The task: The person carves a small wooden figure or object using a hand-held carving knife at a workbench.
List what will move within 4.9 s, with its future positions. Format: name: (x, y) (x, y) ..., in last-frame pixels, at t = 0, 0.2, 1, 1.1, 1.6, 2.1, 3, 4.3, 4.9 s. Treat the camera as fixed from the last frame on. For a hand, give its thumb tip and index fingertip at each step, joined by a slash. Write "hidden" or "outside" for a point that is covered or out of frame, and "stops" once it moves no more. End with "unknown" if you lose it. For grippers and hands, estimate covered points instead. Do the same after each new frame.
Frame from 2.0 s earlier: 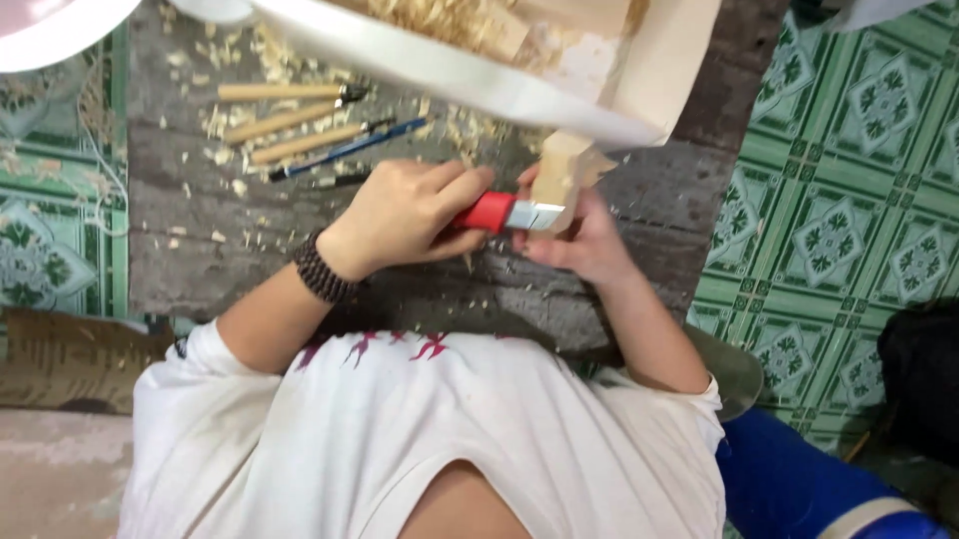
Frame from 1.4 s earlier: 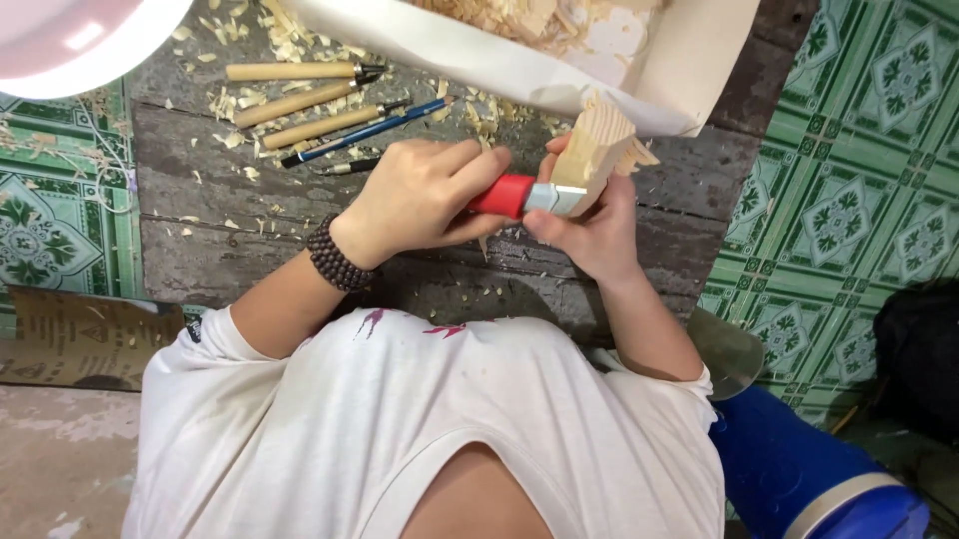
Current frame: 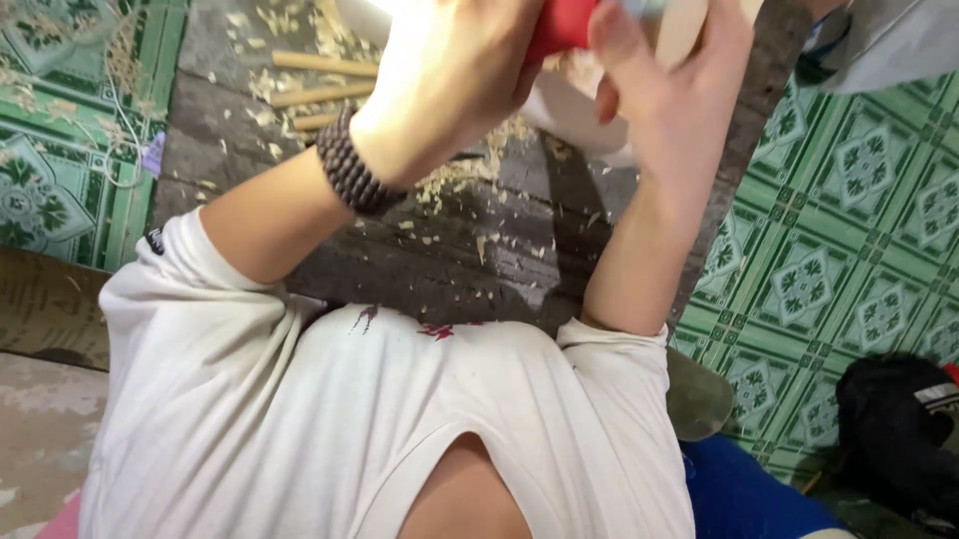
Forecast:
red utility knife: (563, 25) (563, 35) (562, 60) (570, 60) (503, 35) (455, 182) (559, 214) (502, 199) (504, 192)
partly carved wooden block: (679, 30) (681, 38) (689, 60) (699, 63) (612, 32) (529, 155) (566, 221) (527, 186) (528, 184)
right hand: (598, 20)/outside (615, 7)/outside (625, 64)/(659, 29) (642, 56)/(655, 2) (562, 19)/outside (495, 200)/(509, 201) (536, 241)/(548, 221) (496, 218)/(512, 198) (498, 221)/(512, 200)

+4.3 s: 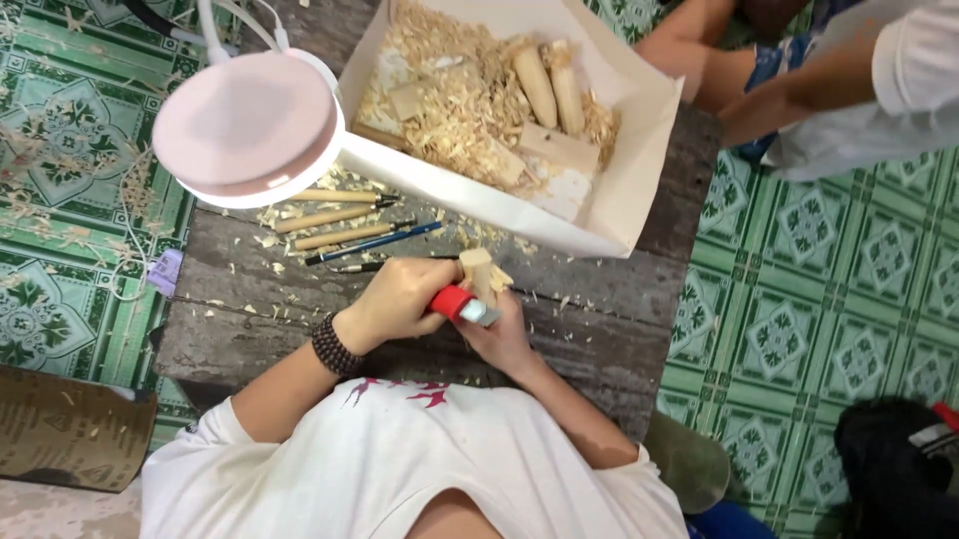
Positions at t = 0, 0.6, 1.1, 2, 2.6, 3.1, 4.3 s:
red utility knife: (451, 302) (453, 295) (460, 292) (465, 288) (458, 291) (468, 284) (476, 330)
partly carved wooden block: (478, 280) (481, 276) (481, 273) (489, 272) (485, 276) (491, 273) (506, 315)
left hand: (458, 300)/(452, 287) (459, 294)/(458, 282) (461, 292)/(456, 278) (468, 295)/(459, 279) (462, 295)/(457, 279) (465, 295)/(458, 280) (492, 343)/(483, 342)
right hand: (452, 313)/(465, 292) (456, 313)/(467, 291) (460, 311)/(469, 296) (461, 308)/(467, 301) (457, 313)/(461, 299) (469, 306)/(474, 284) (480, 313)/(505, 293)

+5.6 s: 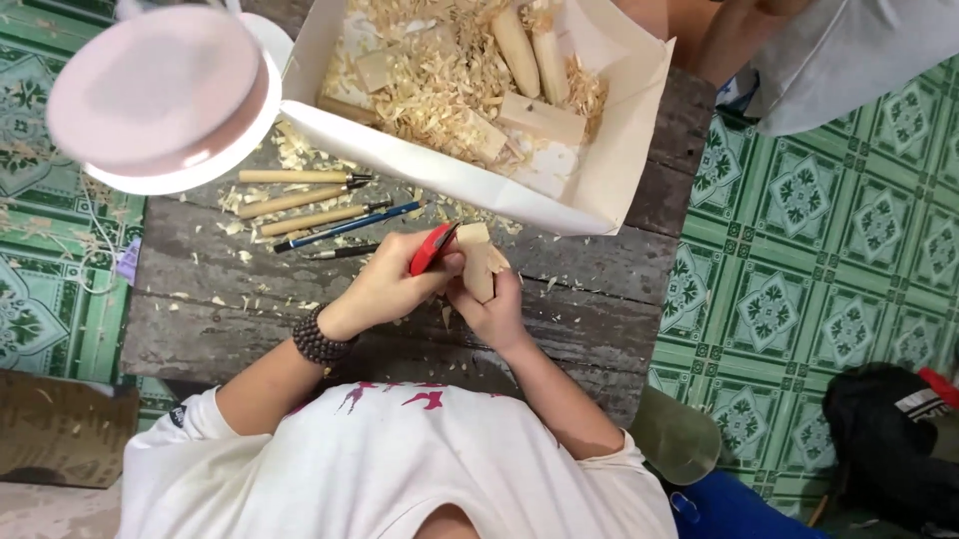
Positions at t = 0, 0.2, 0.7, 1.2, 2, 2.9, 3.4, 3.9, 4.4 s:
red utility knife: (430, 250) (425, 246) (419, 245) (396, 253) (436, 272) (459, 265) (462, 252) (460, 251) (451, 250)
partly carved wooden block: (478, 260) (474, 257) (471, 262) (502, 257) (496, 254) (512, 252) (511, 242) (515, 240) (504, 239)
left hand: (457, 266)/(448, 279) (454, 263)/(448, 275) (447, 257)/(441, 270) (410, 266)/(406, 251) (417, 257)/(407, 253) (438, 273)/(451, 225) (453, 263)/(469, 213) (451, 268)/(435, 227) (447, 271)/(415, 252)
right hand: (442, 281)/(458, 259) (445, 280)/(464, 255) (440, 283)/(465, 254) (480, 283)/(475, 242) (452, 288)/(479, 254) (456, 290)/(498, 250) (464, 289)/(496, 242) (470, 264)/(499, 236) (471, 256)/(480, 247)

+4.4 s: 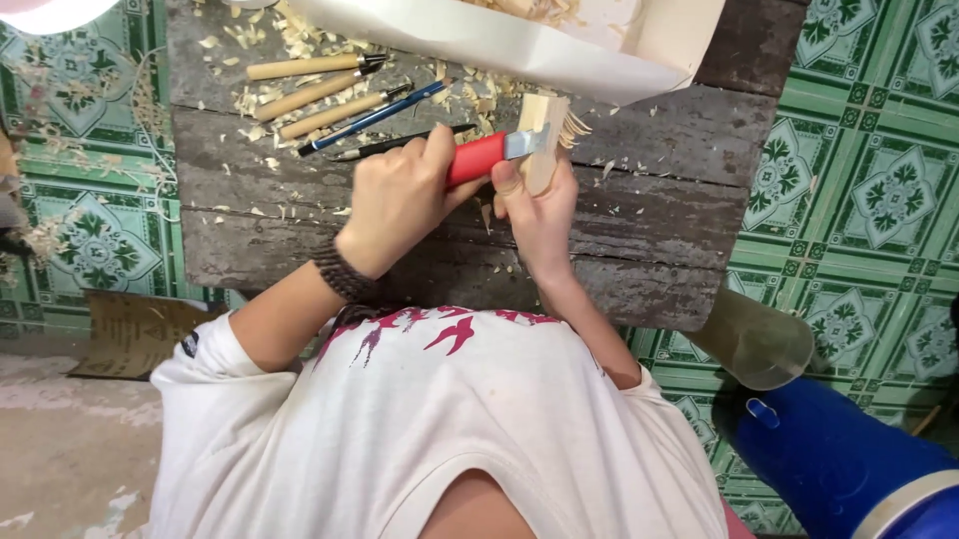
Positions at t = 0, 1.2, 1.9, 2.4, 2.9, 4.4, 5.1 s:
red utility knife: (478, 157) (448, 168) (459, 174) (450, 179) (473, 171) (464, 149) (450, 171)
partly carved wooden block: (539, 141) (499, 167) (510, 159) (505, 159) (521, 158) (506, 135) (514, 151)
left hand: (474, 183)/(435, 159) (455, 187)/(422, 155) (469, 189)/(435, 162) (462, 202)/(432, 169) (473, 190)/(445, 169) (482, 170)/(440, 162) (458, 190)/(441, 162)
right hand: (498, 161)/(511, 152) (460, 183)/(476, 188) (481, 165)/(487, 173) (473, 199)/(492, 166) (473, 187)/(500, 165) (482, 148)/(488, 153) (483, 192)/(494, 164)

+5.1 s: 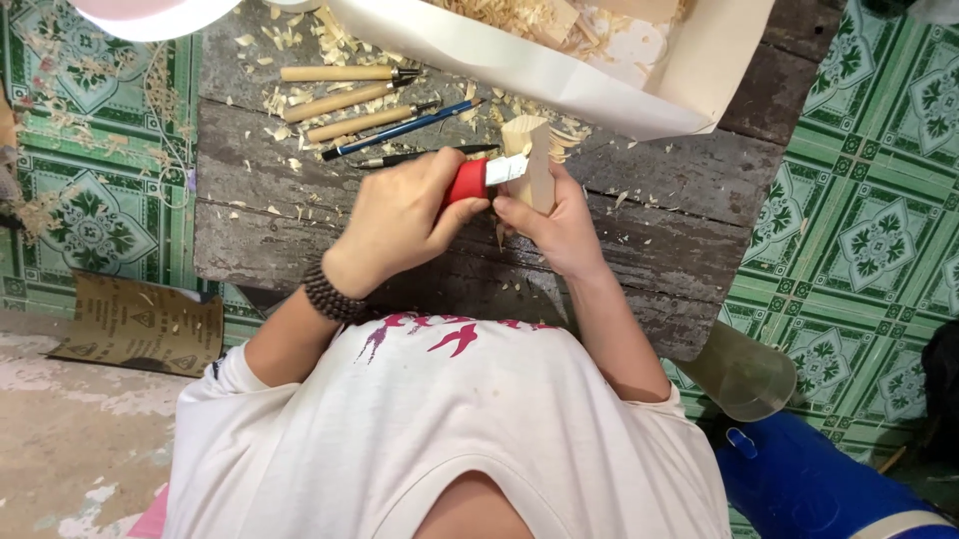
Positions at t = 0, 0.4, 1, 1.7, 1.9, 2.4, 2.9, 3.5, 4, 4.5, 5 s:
red utility knife: (469, 180) (464, 197) (475, 185) (490, 154) (472, 161) (480, 188) (492, 190) (490, 206) (486, 189) (482, 170) (499, 202)
partly carved wooden block: (529, 163) (524, 189) (529, 175) (532, 171) (541, 168) (551, 169) (545, 181) (553, 200) (559, 176) (551, 198) (541, 184)
left hand: (477, 199)/(460, 171) (467, 217)/(449, 181) (474, 207)/(456, 171) (495, 179)/(470, 151) (488, 180)/(468, 155) (483, 210)/(474, 175) (487, 212)/(484, 170) (486, 238)/(481, 200) outside (501, 197)/(526, 138) (508, 224)/(530, 149)
right hand: (498, 201)/(509, 175) (509, 216)/(506, 201) (479, 201)/(505, 193) (501, 175)/(503, 193) (504, 174)/(508, 194) (495, 208)/(534, 160) (490, 205)/(528, 191) (516, 227)/(540, 199) (533, 200)/(539, 190) (543, 197)/(522, 205) (510, 202)/(519, 233)

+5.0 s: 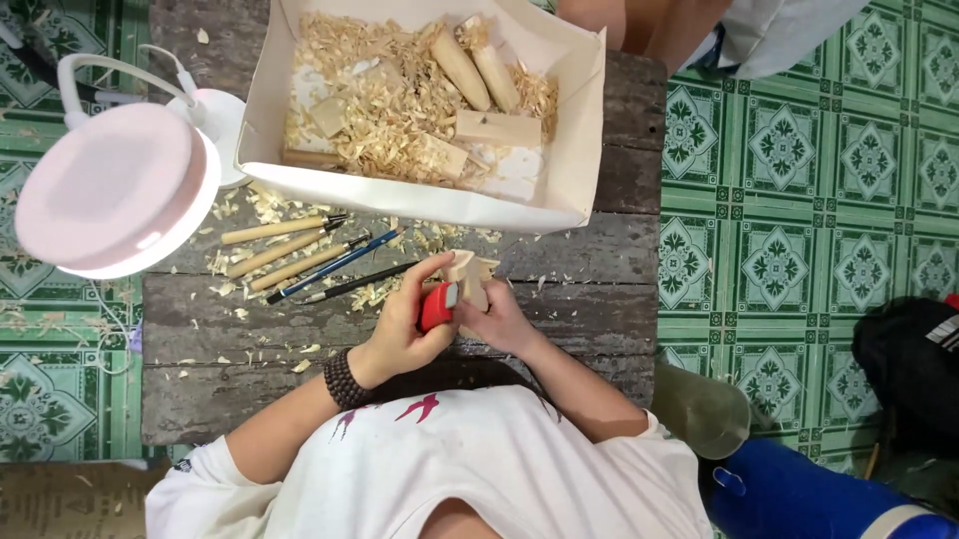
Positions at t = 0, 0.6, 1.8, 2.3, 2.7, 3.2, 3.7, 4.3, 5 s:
partly carved wooden block: (472, 280) (466, 286) (473, 295) (473, 295) (474, 299) stops
left hand: (451, 321)/(452, 258) (449, 306)/(452, 264) (448, 319)/(455, 273) stops
right hand: (449, 301)/(464, 325) (448, 316)/(447, 310) (452, 318)/(453, 318) (453, 318)/(454, 321) (451, 323)/(454, 326) (443, 325)/(462, 338) (441, 323)/(457, 331) (444, 325)/(452, 326) (449, 326)/(451, 320)

